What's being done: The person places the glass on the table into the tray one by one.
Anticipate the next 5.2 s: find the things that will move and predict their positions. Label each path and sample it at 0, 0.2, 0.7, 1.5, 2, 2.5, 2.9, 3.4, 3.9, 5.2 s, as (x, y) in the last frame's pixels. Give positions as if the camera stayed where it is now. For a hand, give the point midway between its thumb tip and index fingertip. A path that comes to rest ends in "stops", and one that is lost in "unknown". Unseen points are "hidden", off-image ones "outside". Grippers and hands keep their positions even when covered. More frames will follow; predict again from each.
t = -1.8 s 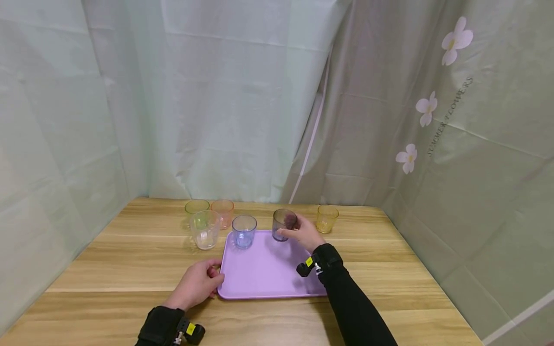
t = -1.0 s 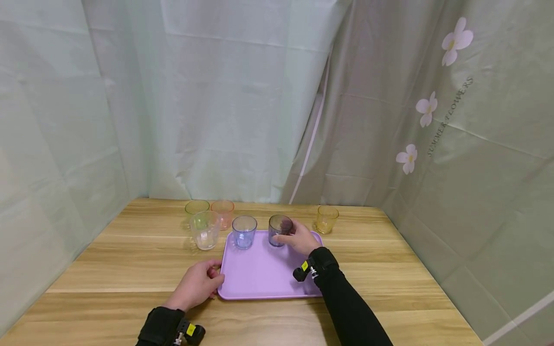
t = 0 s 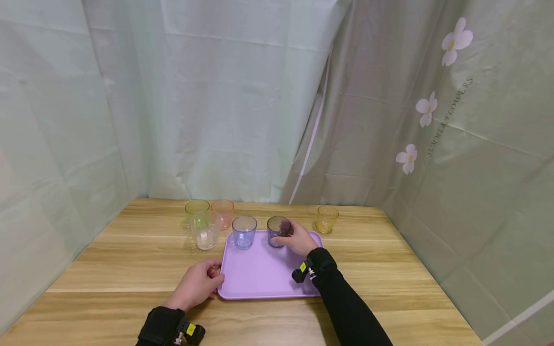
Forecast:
right hand: (267, 234) (267, 234) (271, 228) (280, 216) (288, 208) (301, 202) (311, 203) (321, 205) (328, 208) (326, 216)

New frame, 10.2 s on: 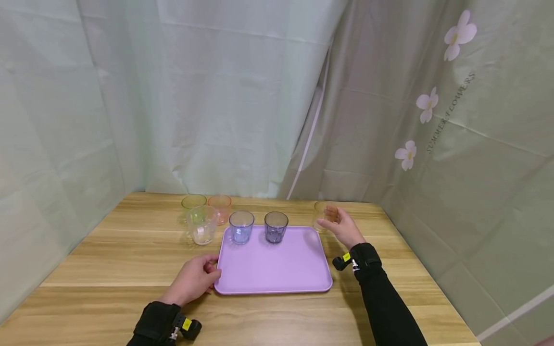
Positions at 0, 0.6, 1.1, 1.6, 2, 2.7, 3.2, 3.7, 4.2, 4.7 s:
yellow glass cup: (323, 216) (318, 219) (312, 221) (307, 224) stops
left hand: (210, 267) (210, 267) (209, 268) (209, 267) (210, 267) (209, 267) (209, 267) (210, 267) (209, 265) (197, 241)
right hand: (314, 213) (308, 217) (302, 219) (297, 222) (296, 223) (295, 225) (295, 226) (295, 226) (302, 224) (318, 219)

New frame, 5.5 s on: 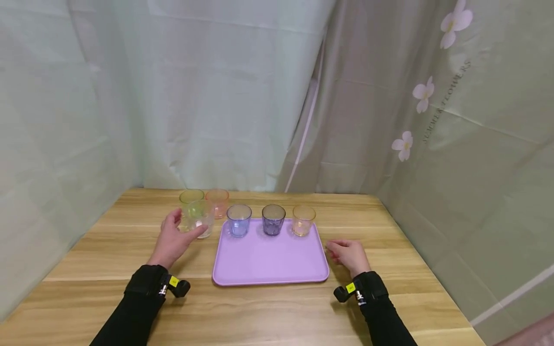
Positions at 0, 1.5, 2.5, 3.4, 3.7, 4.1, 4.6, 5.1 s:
clear glass pitcher: (200, 219) (199, 221) (199, 222) (200, 220) (201, 218) (205, 214) (214, 212) (230, 213)
left hand: (181, 218) (190, 221) (189, 220) (190, 217) (190, 215) (194, 212) (206, 210) (223, 212)
right hand: (319, 244) (314, 258) stops

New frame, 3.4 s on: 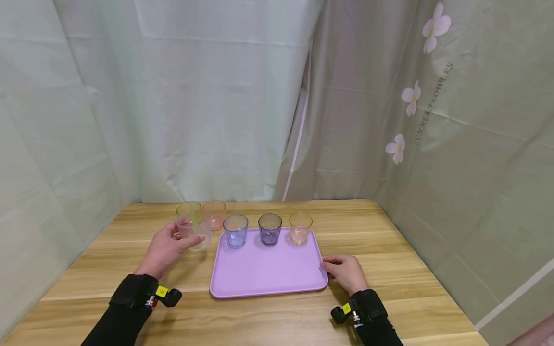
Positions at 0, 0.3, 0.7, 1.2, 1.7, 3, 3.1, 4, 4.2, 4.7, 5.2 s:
clear glass pitcher: (197, 231) (197, 228) (200, 224) (209, 222) (224, 223) (249, 232) (252, 232) (267, 238) (272, 241) (285, 249) (294, 256)
left hand: (186, 229) (186, 226) (190, 223) (202, 220) (218, 222) (243, 233) (245, 234) (260, 240) (264, 243) (276, 250) (286, 254)

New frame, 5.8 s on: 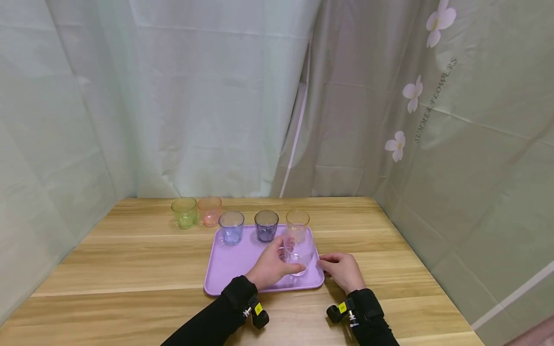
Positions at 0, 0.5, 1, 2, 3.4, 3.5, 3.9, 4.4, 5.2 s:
left hand: (290, 255) (293, 254) (293, 253) (273, 237) (238, 217) (233, 215) (213, 204) (189, 197) (172, 198)

